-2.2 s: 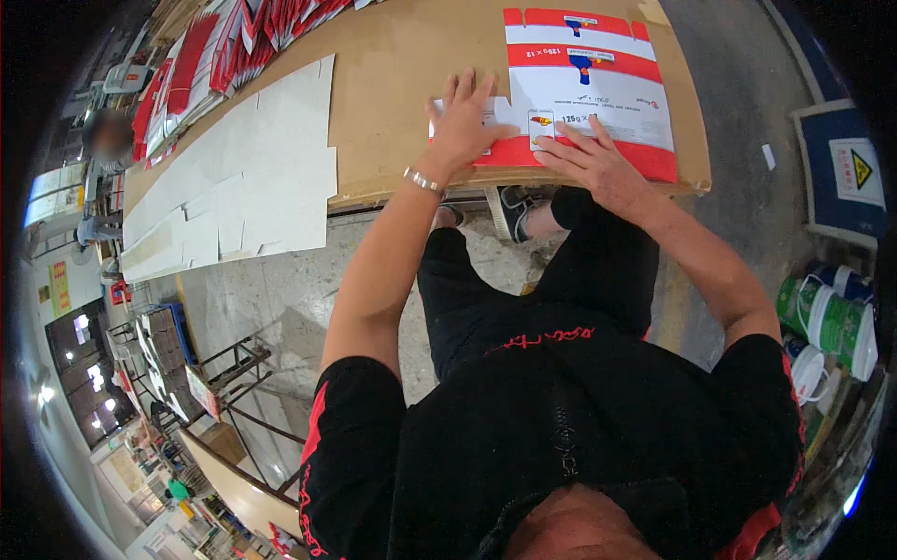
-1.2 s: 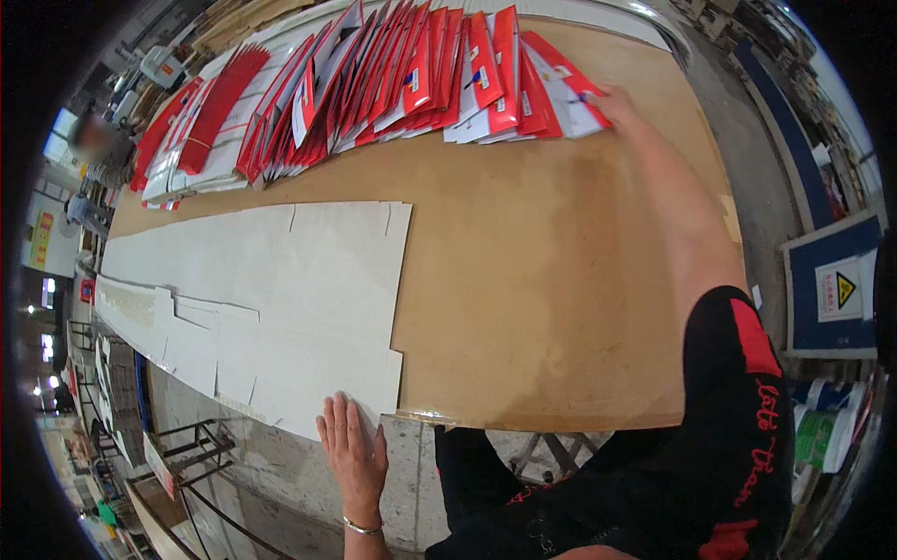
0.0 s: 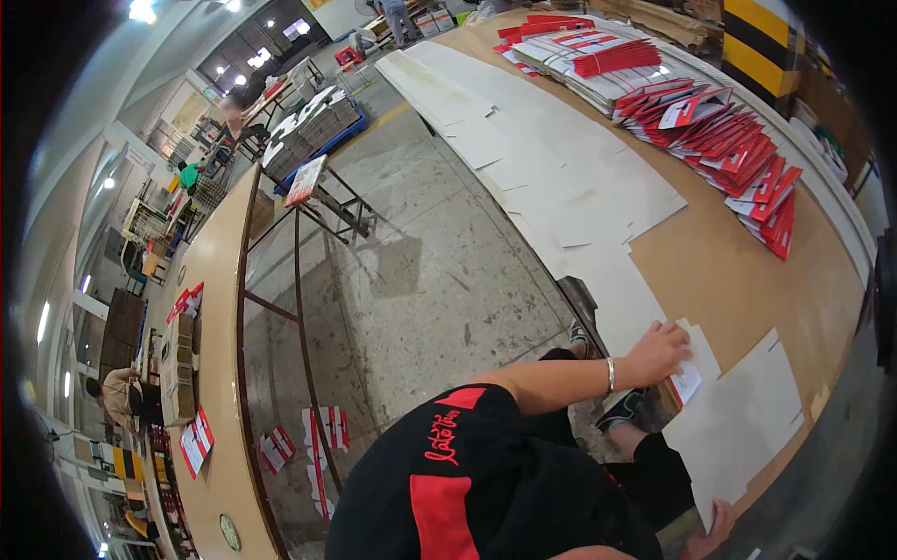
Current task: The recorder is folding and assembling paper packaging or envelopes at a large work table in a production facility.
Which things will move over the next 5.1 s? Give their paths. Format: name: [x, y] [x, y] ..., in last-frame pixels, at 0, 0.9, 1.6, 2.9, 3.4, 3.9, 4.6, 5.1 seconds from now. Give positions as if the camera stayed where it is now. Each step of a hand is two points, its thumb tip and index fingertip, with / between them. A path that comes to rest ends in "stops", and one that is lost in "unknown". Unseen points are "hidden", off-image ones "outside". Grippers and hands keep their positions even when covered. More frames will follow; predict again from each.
red and white carton blank: [708, 399] [711, 421] [713, 392] [728, 391] [735, 394] [742, 400] [735, 403] [739, 412]
left hand: [676, 377]/[683, 362] [678, 484]/[715, 471] [633, 451]/[688, 415] [612, 339]/[652, 313] [669, 309]/[664, 292] [669, 380]/[701, 362] [668, 383]/[691, 363] [711, 382]/[719, 343]
right hand: [701, 517]/[721, 501] [705, 473]/[700, 458] [727, 463]/[746, 445] [664, 428]/[699, 397] [674, 424]/[702, 398] [699, 427]/[706, 394] [678, 436]/[692, 406] [651, 458]/[651, 445]

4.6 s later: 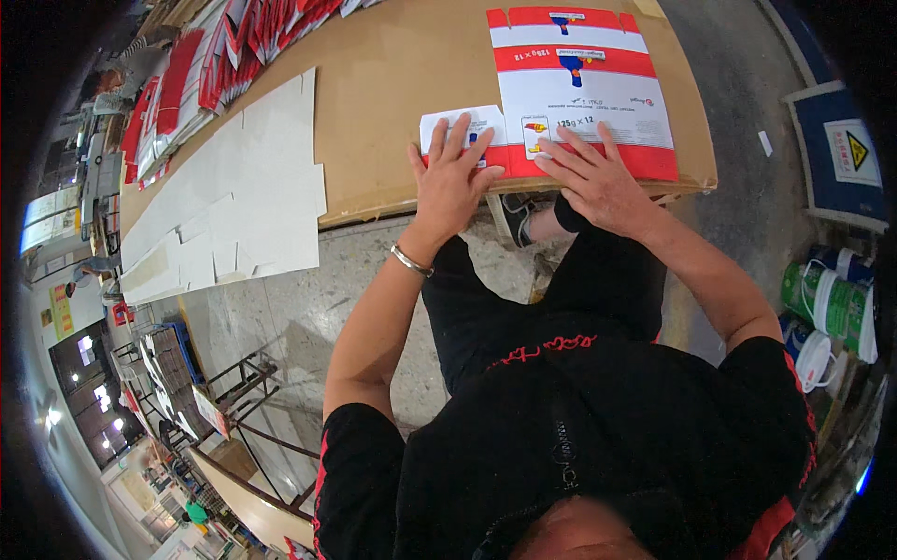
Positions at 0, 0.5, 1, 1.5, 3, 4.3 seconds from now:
red and white carton blank: [572, 105] [588, 104] outside outside hidden hidden
red and white carton blank: [266, 182] [266, 182] [266, 182] [263, 157] [535, 110] [556, 117]
left hand: [497, 175]/[490, 136] [526, 122]/[488, 89] [344, 244]/[293, 210] [299, 276]/[291, 250] [506, 162]/[503, 141] [437, 206]/[439, 186]
right hand: [569, 190]/[542, 160] [567, 247]/[555, 234] [643, 6]/outside outside [647, 178]/[688, 157] [658, 149]/[643, 115]

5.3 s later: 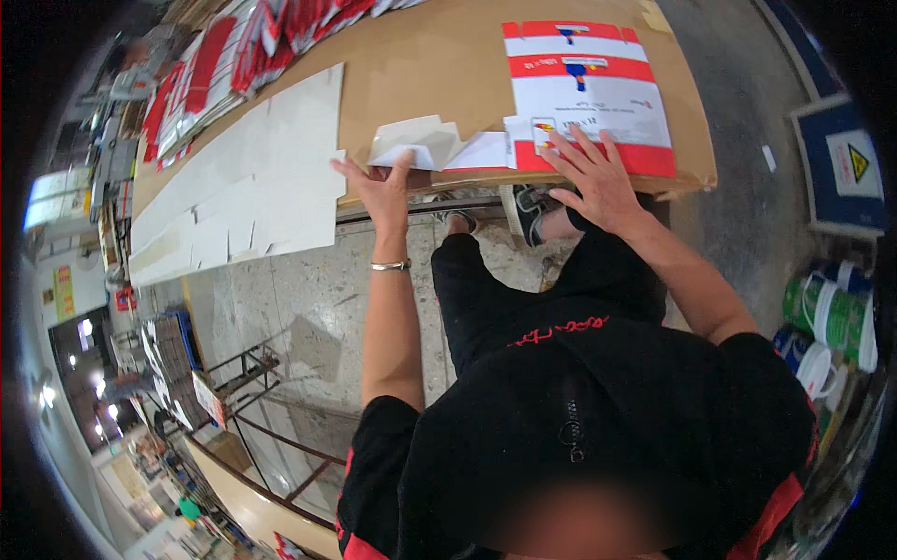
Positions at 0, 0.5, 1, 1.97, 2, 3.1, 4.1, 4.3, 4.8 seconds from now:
red and white carton blank: [572, 112] [582, 108] [584, 111] [591, 117] [601, 116] outside hidden hidden hidden
red and white carton blank: [280, 168] [280, 168] [280, 168] [280, 168] [280, 168] [281, 141] [572, 135] [573, 135] [578, 115]
left hand: [399, 151]/[358, 141] [485, 169]/[487, 122] [517, 173]/[514, 132] [537, 123]/[514, 96] [540, 130]/[520, 104] [313, 229]/[311, 213] [489, 191]/[490, 172] [500, 175]/[499, 154] [563, 161]/[554, 135]
right hand: [558, 192]/[548, 149] [588, 163]/[548, 140] [579, 178]/[550, 152] [573, 247]/[563, 222] [571, 257]/[561, 233] [432, 29]/[426, 11] [670, 215]/[670, 196] [664, 221]/[670, 191] [684, 187]/[719, 182]

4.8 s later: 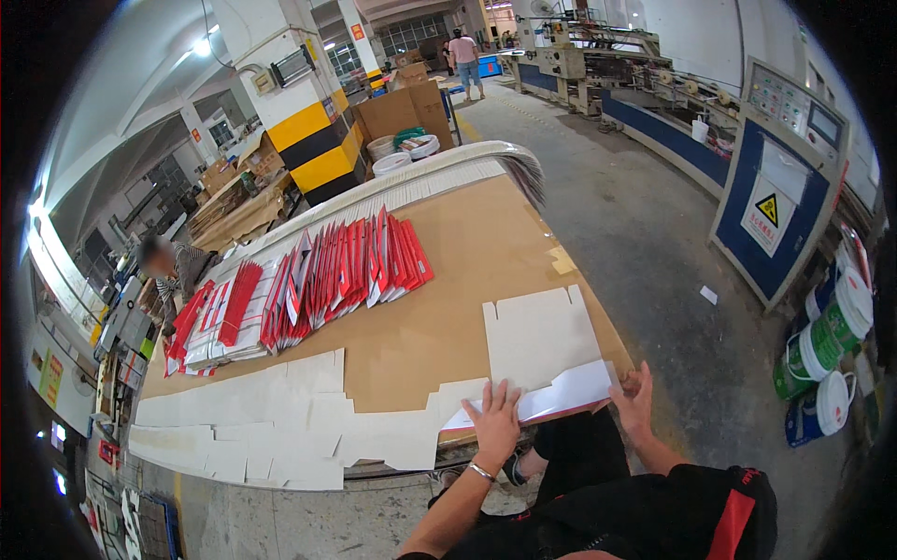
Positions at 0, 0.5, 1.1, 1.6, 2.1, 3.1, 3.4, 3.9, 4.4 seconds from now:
red and white carton blank: [519, 371] [563, 363] [500, 368] [513, 352] [512, 366] [522, 366] [525, 361] stops
left hand: [517, 410]/[507, 391] [548, 439]/[536, 393] [470, 462]/[467, 425] [442, 425]/[439, 425] [487, 453]/[452, 409] [453, 416]/[445, 389] [486, 422]/[482, 393] [482, 422]/[479, 396] [486, 421]/[474, 397]
right hand: [613, 387]/[643, 364] [576, 397]/[573, 397] [570, 381]/[555, 365] [583, 371]/[571, 349] [522, 432]/[505, 404] [544, 401]/[514, 393] [544, 401]/[513, 394] [539, 411]/[512, 401] [542, 413]/[516, 402]

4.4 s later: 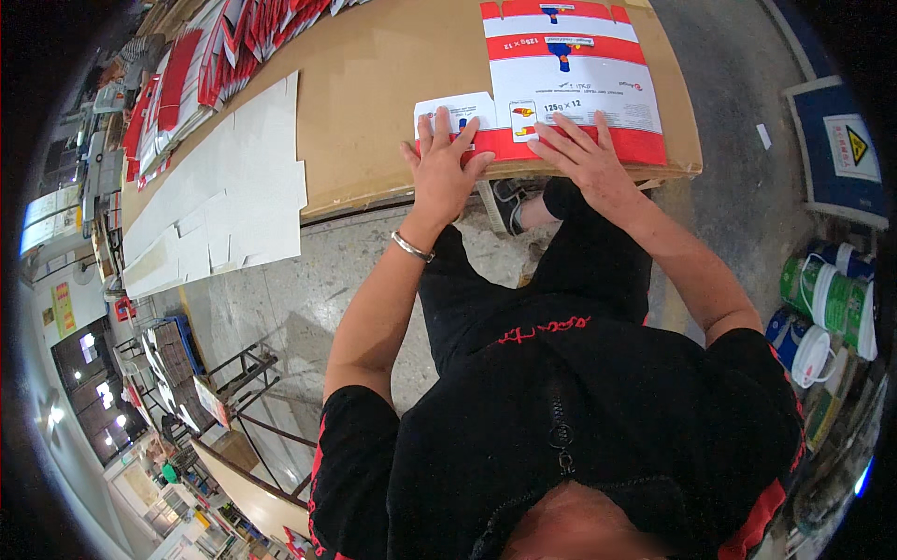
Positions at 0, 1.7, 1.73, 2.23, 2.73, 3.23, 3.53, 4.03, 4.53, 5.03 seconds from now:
red and white carton blank: [252, 179] [294, 152] [308, 150] [485, 125] [528, 122] [529, 113] [563, 135] [513, 105] [540, 101] [522, 89]
left hand: [488, 158]/[475, 123] [331, 211]/[319, 190] [356, 194]/[344, 172] [408, 185]/[408, 176] [494, 178]/[493, 157] [540, 163]/[531, 118] [596, 207]/[606, 146] [537, 227]/[524, 153] [414, 162]/[412, 156] [419, 211]/[390, 159]
right hand: [567, 166]/[534, 141] [419, 55]/[397, 37] [423, 107]/[387, 93] [658, 142]/[650, 134] [662, 179]/[670, 152] [653, 185]/[686, 170] [607, 170]/[594, 160] [625, 114]/[599, 83] [634, 117]/[620, 77] [532, 176]/[513, 134]

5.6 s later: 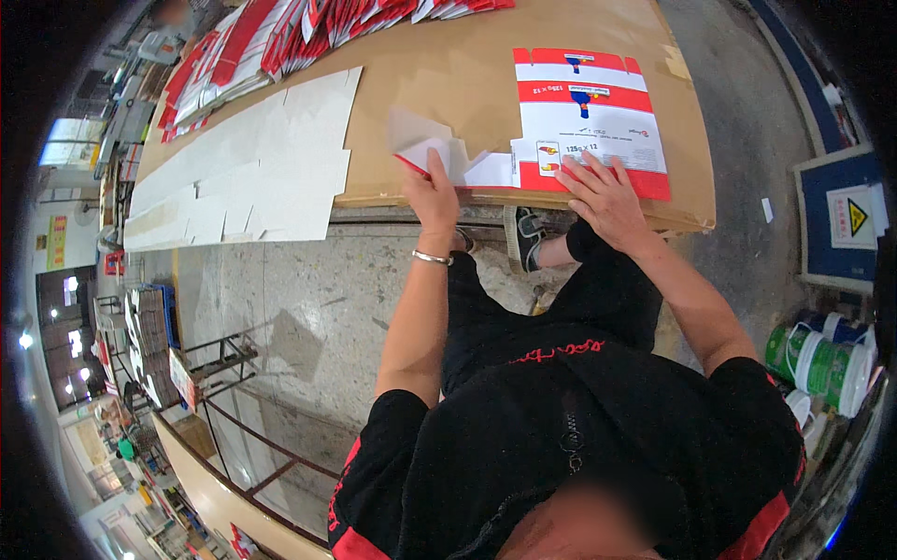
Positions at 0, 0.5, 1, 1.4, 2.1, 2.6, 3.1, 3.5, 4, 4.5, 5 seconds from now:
red and white carton blank: [575, 133] [583, 131] [586, 130] [585, 135] [577, 134] [634, 85] outside outside stops
red and white carton blank: [287, 157] [287, 157] [287, 157] [287, 157] [287, 157] [287, 157] [307, 131] [413, 119] [565, 156] [577, 155] [608, 177]
left hand: [440, 153]/[430, 146] [514, 192]/[516, 154] [510, 189]/[517, 157] [511, 193]/[507, 159] [509, 131]/[480, 103] [386, 216]/[348, 179] [328, 231]/[317, 205] [473, 216]/[468, 181] [491, 197]/[484, 189] [571, 183]/[560, 154] [619, 246]/[638, 195]
right hand: [575, 204]/[560, 171] [583, 191]/[554, 166] [584, 201]/[558, 176] [584, 203]/[558, 178] [574, 249]/[573, 225] [721, 149]/[711, 133] outside [500, 189]/[484, 173] [685, 231]/[684, 223] [675, 213]/[699, 191] [635, 218]/[627, 207]

